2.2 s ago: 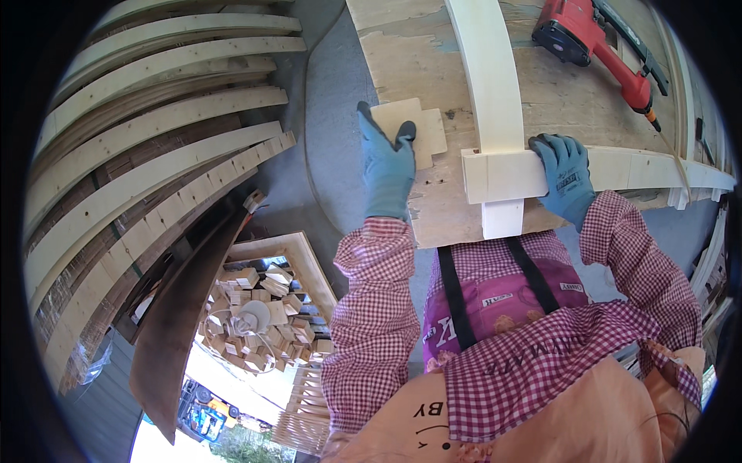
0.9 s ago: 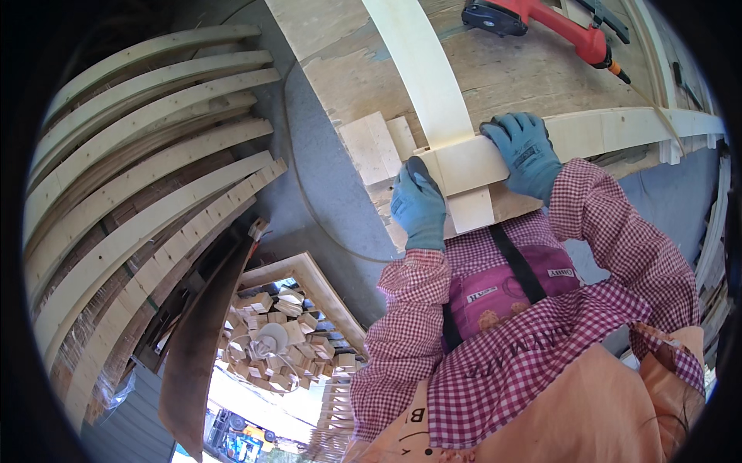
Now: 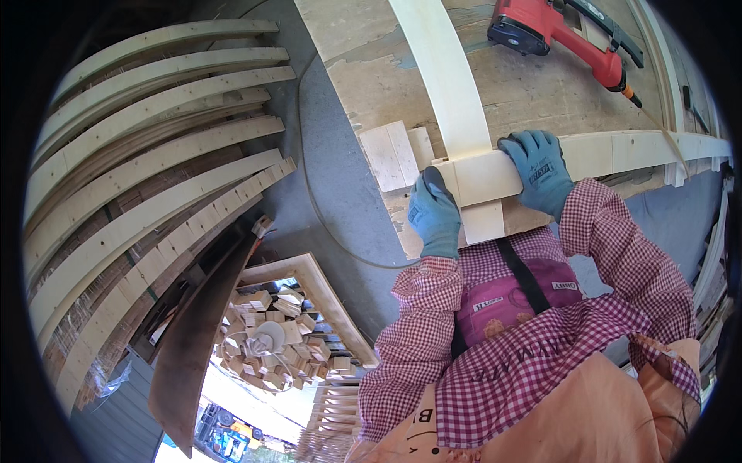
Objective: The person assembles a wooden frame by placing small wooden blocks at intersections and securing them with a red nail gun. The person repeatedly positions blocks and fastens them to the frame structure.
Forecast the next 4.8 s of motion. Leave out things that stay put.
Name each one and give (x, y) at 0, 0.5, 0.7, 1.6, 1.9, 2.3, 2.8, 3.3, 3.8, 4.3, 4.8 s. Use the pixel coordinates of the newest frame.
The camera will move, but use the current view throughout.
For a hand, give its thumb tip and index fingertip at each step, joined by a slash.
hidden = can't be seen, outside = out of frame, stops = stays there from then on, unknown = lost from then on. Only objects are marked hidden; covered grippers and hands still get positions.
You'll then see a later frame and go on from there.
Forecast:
red nail gun: (556, 29) (556, 29) (556, 29) (624, 120) (578, 192) (582, 218) (567, 214) (622, 241) (647, 172) (614, 134) (617, 86)
left hand: (433, 178)/(426, 176) (434, 177)/(426, 173) (433, 175)/(425, 174) (434, 175)/(423, 174) (434, 169)/(427, 174) (434, 165)/(428, 172) (434, 162)/(429, 170) (430, 166)/(423, 169) (412, 174)/(407, 176) (406, 183)/(406, 190) (411, 174)/(375, 164)
right hand: (519, 178)/(504, 143) (517, 175)/(511, 115) (559, 63)/(578, 21) (638, 160)/(625, 142) (582, 240)/(572, 223) (580, 239)/(573, 215) (569, 229)/(565, 205) (613, 281)/(615, 251) (643, 198)/(653, 159) (611, 170)/(618, 124) unknown

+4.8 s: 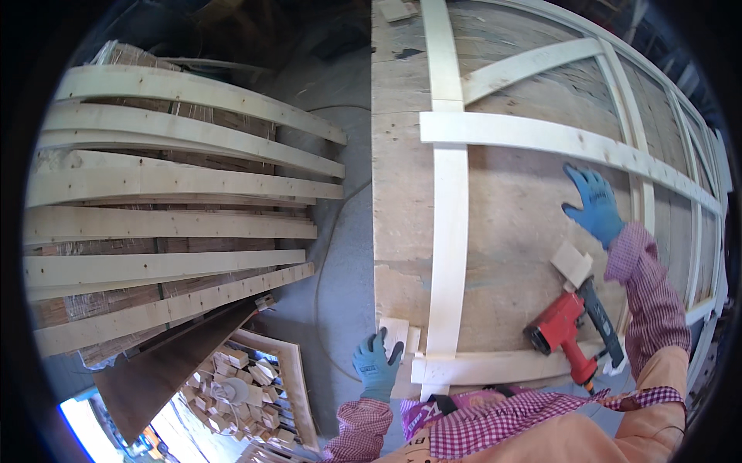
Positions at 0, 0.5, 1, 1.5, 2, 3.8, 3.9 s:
wide stepped wooden block: (398, 337) (400, 334) (382, 275) (396, 155) stops
left hand: (406, 347)/(386, 333) (423, 332)/(381, 320) (407, 275)/(362, 263) (406, 162)/(357, 155) (413, 167)/(369, 161) (403, 169)/(365, 166) (403, 169)/(365, 166)
right hand: (569, 211)/(570, 168) (522, 152)/(508, 113) (524, 149)/(511, 111) (516, 154)/(508, 116) (511, 155)/(503, 119) (505, 153)/(499, 119) (505, 155)/(499, 120)

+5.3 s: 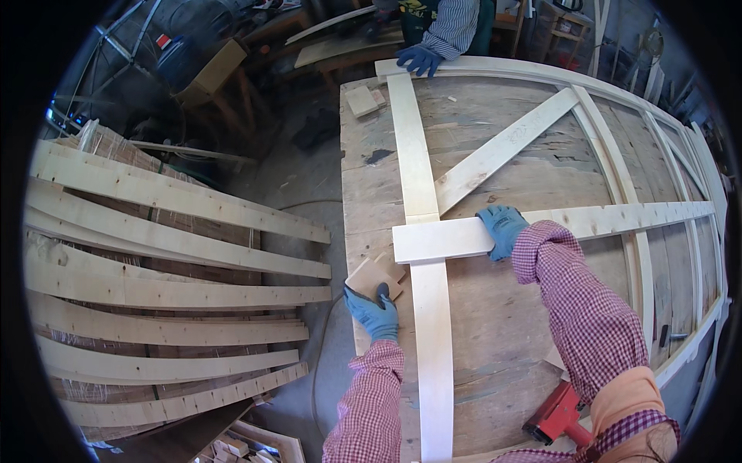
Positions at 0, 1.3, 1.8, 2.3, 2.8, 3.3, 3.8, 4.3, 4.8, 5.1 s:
wide stepped wooden block: (374, 278) (371, 241) (378, 245) stops
long pale wooden plank: (620, 218) (597, 223) stops
left hand: (383, 287)/(345, 284) (364, 235)/(355, 225) (375, 238)/(366, 227) (399, 238)/(359, 228) (402, 241)/(353, 229) (402, 241)/(361, 233) (401, 241)/(359, 232) (390, 231)/(360, 229) (383, 226)/(353, 228) (392, 232)/(349, 229)

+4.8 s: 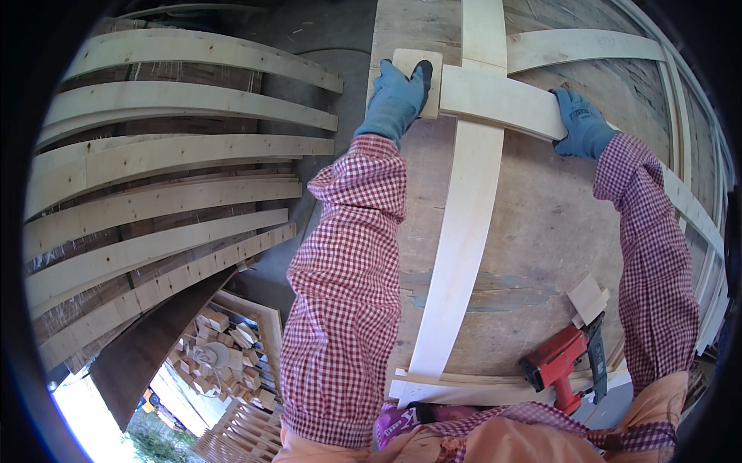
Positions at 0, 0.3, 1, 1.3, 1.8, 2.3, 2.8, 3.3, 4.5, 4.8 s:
red nail gun: (562, 360) (562, 360) (562, 360) (562, 360) (562, 360) (565, 355) (559, 353) (628, 315) (582, 122) (582, 130)
wide stepped wooden block: (417, 81) (415, 80) (409, 84) (397, 131) (379, 128) stops
left hand: (425, 66)/(381, 65) (436, 76)/(376, 64) (435, 87)/(372, 74) (395, 127)/(357, 98) (452, 84)/(434, 91) (445, 80)/(431, 82) (446, 87)/(431, 82) (453, 86)/(432, 74) (455, 85)/(432, 72) unknown
right hand: (558, 145)/(553, 92) (555, 144)/(553, 89) (553, 140)/(553, 92) (552, 140)/(554, 93) (551, 141)/(552, 92) (547, 381)/(570, 358) (540, 375)/(575, 352) (618, 352)/(616, 330) (571, 152)/(569, 154) (569, 165)/(566, 166)

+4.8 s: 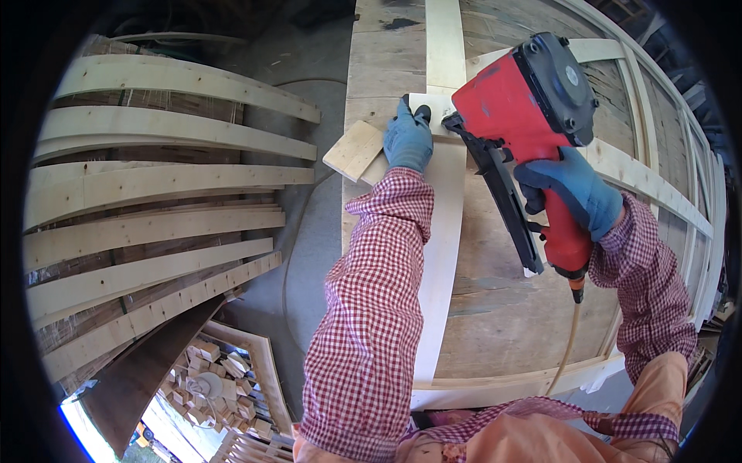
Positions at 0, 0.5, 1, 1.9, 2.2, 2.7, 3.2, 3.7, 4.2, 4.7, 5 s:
red nail gun: (530, 137) (570, 306) (535, 369) (502, 349) (524, 390) (571, 451) (593, 435) (609, 388) stops
wide stepped wooden block: (356, 152) (356, 152) (364, 154) (418, 385) (408, 394) (532, 341) (571, 323) stops
long pale wooden plank: (634, 174) (634, 175) (651, 188) stops
right hand: (523, 169)/(521, 170) (559, 348)/(552, 332) (534, 392)/(542, 351) (522, 373)/(524, 364) (544, 398)/(547, 379) (560, 460)/(571, 443) (577, 445)/(581, 437) (597, 401)/(603, 388) (599, 399)/(605, 385) (600, 400)/(603, 387) (600, 401)/(601, 391)

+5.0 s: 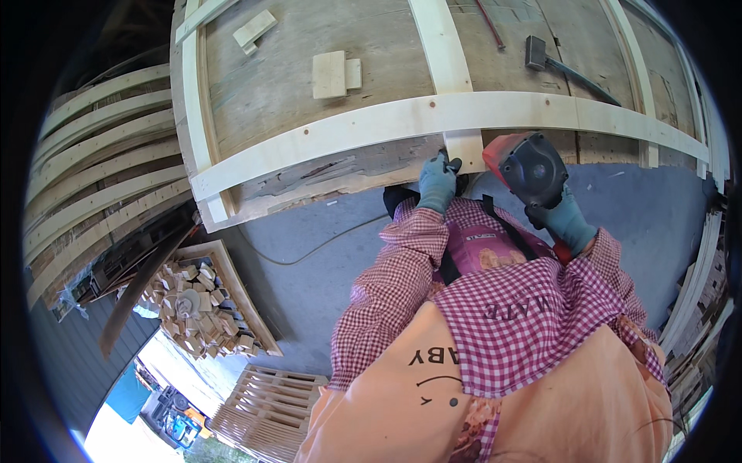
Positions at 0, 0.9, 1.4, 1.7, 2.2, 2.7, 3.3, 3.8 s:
red nail gun: (530, 171) (537, 179) (535, 186) (524, 189) (531, 196) (529, 200) (534, 213) (530, 205)
wide stepped wooden block: (335, 75) (335, 75) (335, 75) (335, 75) (341, 71) (330, 76) (351, 81) (351, 81)
wooden block with narrow crosspiece: (254, 31) (254, 31) (254, 31) (254, 31) (254, 31) (254, 31) (254, 31) (291, 40)
left hand: (451, 168)/(445, 160) (442, 157)/(433, 135) (426, 134)/(420, 101) (426, 136)/(420, 102) (349, 74)/(303, 65) (344, 86)/(305, 79) (269, 55)/(242, 70) (270, 59)/(275, 57)
right hand: (524, 207)/(529, 195) (530, 207)/(527, 184) (528, 215)/(526, 188) (522, 224)/(521, 193) (525, 235)/(522, 207) (524, 233)/(515, 207) (529, 238)/(524, 211) (522, 238)/(519, 205)

